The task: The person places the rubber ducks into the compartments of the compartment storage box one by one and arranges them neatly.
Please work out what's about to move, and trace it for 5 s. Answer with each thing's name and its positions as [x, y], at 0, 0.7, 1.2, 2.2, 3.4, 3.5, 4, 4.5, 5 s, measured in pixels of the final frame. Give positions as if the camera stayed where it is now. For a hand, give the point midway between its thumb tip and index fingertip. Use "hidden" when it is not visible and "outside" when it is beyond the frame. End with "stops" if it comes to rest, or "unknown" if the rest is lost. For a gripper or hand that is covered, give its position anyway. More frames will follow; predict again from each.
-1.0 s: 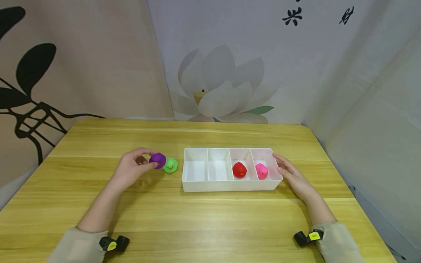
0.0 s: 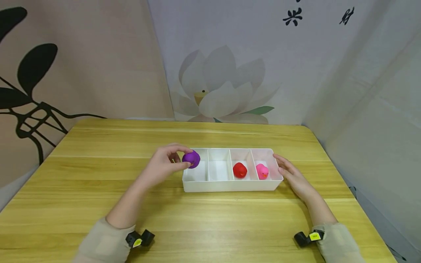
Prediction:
purple rubber duck: [191, 159] [208, 161] [217, 163] [218, 168] stops
left hand: [188, 159] [205, 160] [214, 162] [215, 166] [216, 170] [217, 170] [217, 169] [212, 162] [195, 160]

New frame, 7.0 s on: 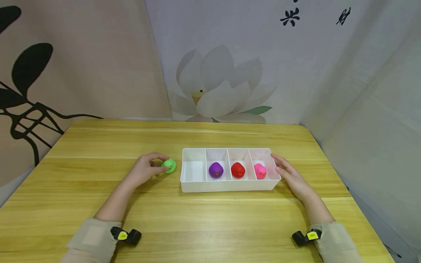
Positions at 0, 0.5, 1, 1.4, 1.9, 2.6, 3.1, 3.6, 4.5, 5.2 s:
green rubber duck: [169, 167] [169, 167] [169, 164] [169, 162] [170, 159] [180, 159] [191, 160] [193, 164] [194, 169] [195, 171]
left hand: [166, 163] [165, 164] [165, 163] [166, 160] [167, 158] [177, 157] [188, 159] [190, 163] [192, 168] [193, 169]

